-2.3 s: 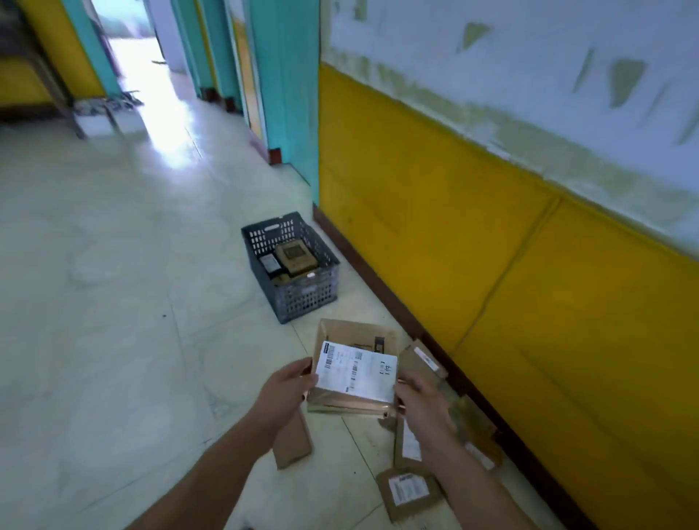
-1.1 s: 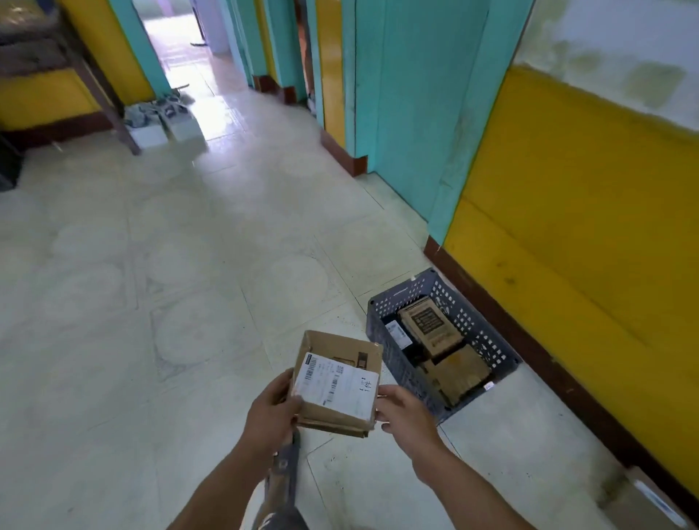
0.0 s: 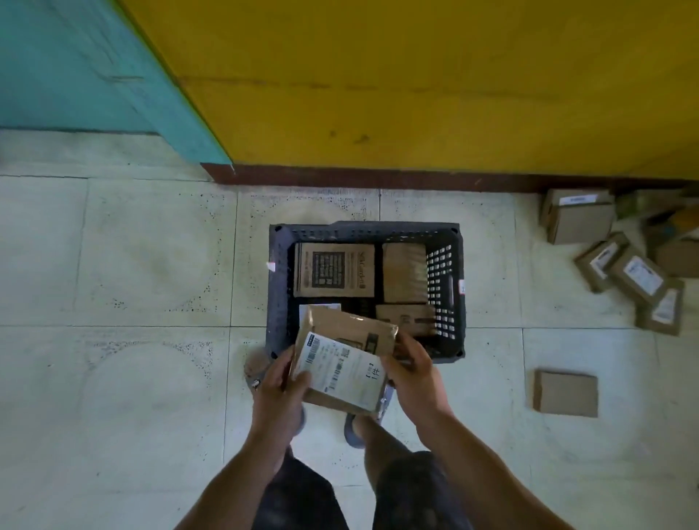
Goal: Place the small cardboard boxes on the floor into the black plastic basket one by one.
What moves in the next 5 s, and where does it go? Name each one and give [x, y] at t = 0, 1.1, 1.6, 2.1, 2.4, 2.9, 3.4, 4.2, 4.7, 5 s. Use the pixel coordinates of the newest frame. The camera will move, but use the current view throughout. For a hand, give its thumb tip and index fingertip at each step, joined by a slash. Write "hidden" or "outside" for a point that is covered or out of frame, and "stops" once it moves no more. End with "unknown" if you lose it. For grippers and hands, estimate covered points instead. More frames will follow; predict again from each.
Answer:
clear-taped cardboard box with white label: [344, 362] [342, 324] [340, 323] [329, 316] stops
left hand: [309, 375]/[310, 353] [324, 329]/[326, 317] [322, 326]/[319, 317] [360, 336]/[362, 330] [459, 385]/[463, 374] outside outside outside outside outside
right hand: [382, 344]/[383, 335] [359, 328]/[361, 312] [362, 330]/[360, 320] [420, 361]/[404, 346] [544, 460]/[532, 440] outside outside outside outside outside

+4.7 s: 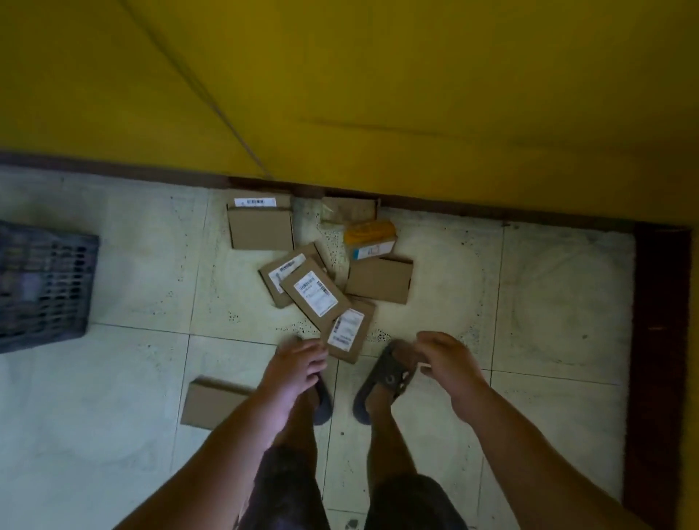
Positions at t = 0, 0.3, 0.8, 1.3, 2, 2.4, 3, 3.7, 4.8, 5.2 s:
orange-taped box with red-stamped label: [370, 239] [370, 239] [371, 240] [365, 273] [239, 429] outside outside outside outside outside
left hand: [322, 355]/[325, 344] [331, 310]/[335, 303] [353, 254]/[350, 250] [343, 279]/[345, 270] [184, 510]/[178, 469] outside outside outside outside outside
right hand: [415, 346]/[407, 350] [395, 300]/[392, 295] [381, 247]/[392, 238] [383, 279]/[378, 278] [284, 432]/[277, 419] outside outside outside outside outside

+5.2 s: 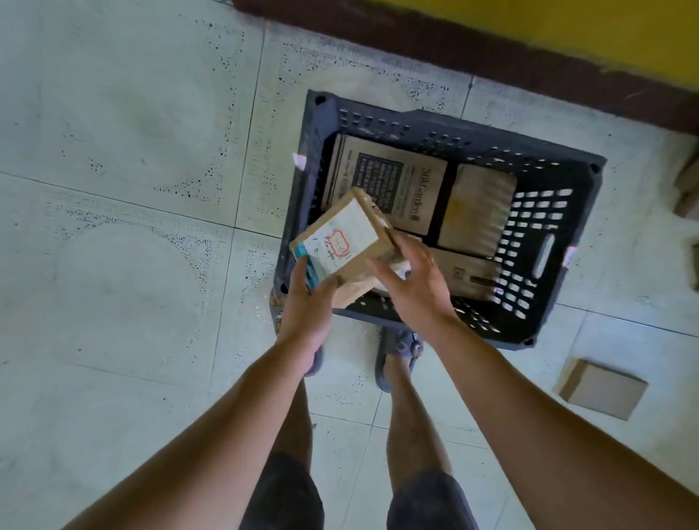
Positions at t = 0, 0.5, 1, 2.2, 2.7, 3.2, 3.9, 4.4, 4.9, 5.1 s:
orange-taped box with red-stamped label: [343, 240] [335, 227] [319, 248] [319, 238] stops
left hand: [334, 273]/[318, 249] [329, 269]/[329, 259] [304, 285]/[303, 266] outside unknown
right hand: [369, 257]/[380, 228] [336, 202]/[343, 184] [320, 229]/[313, 209] outside unknown

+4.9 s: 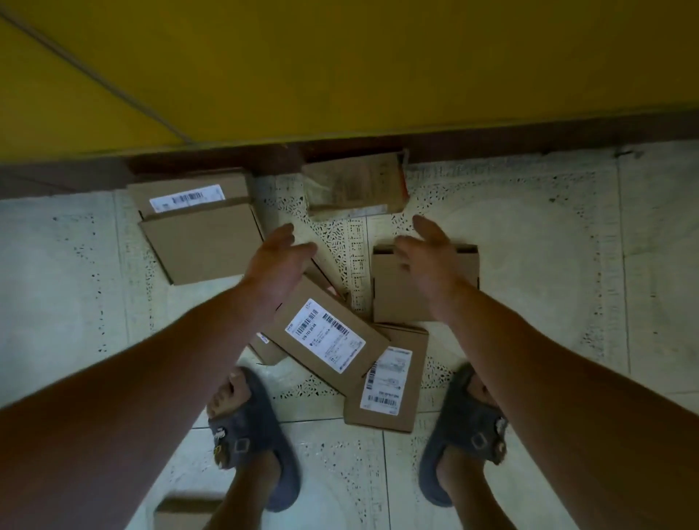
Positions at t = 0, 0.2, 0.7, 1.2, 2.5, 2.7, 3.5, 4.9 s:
printed cardboard box with yellowish tape: [355, 186] [355, 186] [352, 227] hidden hidden hidden hidden outside
left hand: [317, 247]/[300, 229] [327, 216]/[304, 206] [304, 254]/[313, 248] unknown
right hand: [393, 240]/[406, 217] [387, 212]/[413, 188] [398, 245]/[393, 225] unknown

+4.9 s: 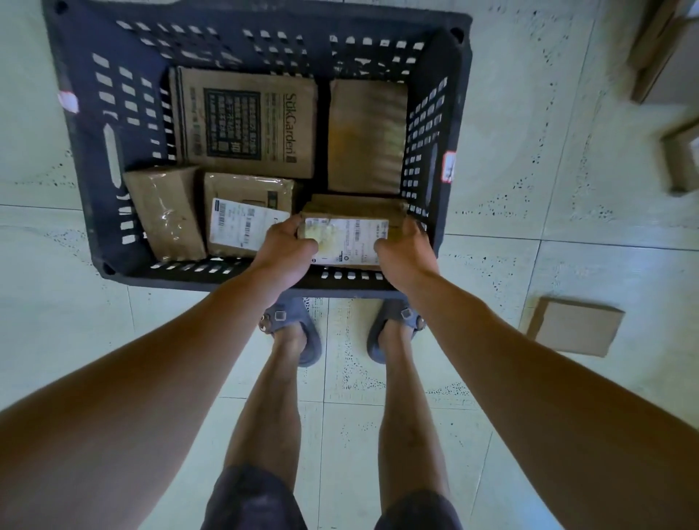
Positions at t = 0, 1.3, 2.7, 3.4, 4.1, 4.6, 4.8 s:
plain flat brown cardboard box: [576, 326] [576, 326] [599, 341] outside hidden hidden hidden
left hand: [315, 244]/[324, 224] [663, 516]/[674, 491] [574, 357]/[579, 356] outside unknown
right hand: [378, 249]/[388, 221] outside [639, 377]/[628, 366] outside unknown

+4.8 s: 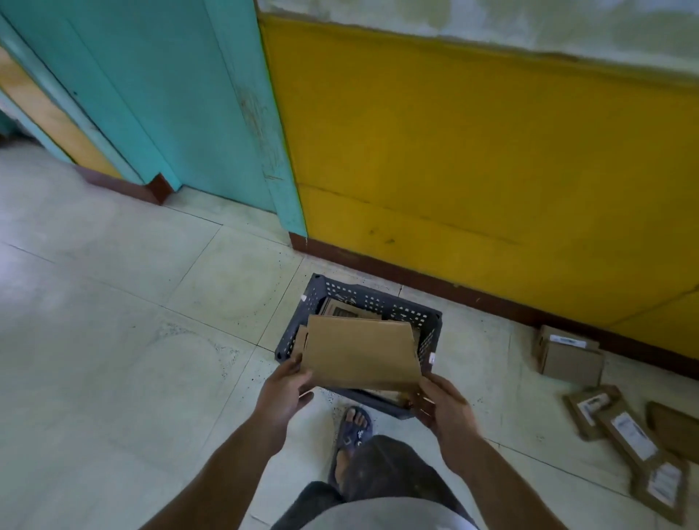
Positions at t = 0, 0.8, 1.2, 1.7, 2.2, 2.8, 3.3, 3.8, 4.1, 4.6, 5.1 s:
plain flat brown cardboard box: [360, 353] [346, 306] [345, 316] [342, 321] [336, 318] [336, 318] [336, 318] [336, 318] [336, 318] [336, 318] hidden
left hand: [310, 373]/[308, 353] [309, 293]/[312, 293] [318, 310]/[319, 311] [321, 310]/[321, 313] [322, 305]/[322, 308] [368, 264]/[378, 265] [553, 387]/[565, 396] outside outside outside [637, 433]/[635, 434]
right hand: [421, 386]/[417, 376] [367, 311]/[368, 307] [363, 324]/[365, 326] [357, 330]/[359, 333] [360, 323]/[358, 325] [432, 316]/[430, 313] [605, 491]/[597, 474] outside outside outside [671, 482]/[667, 476]

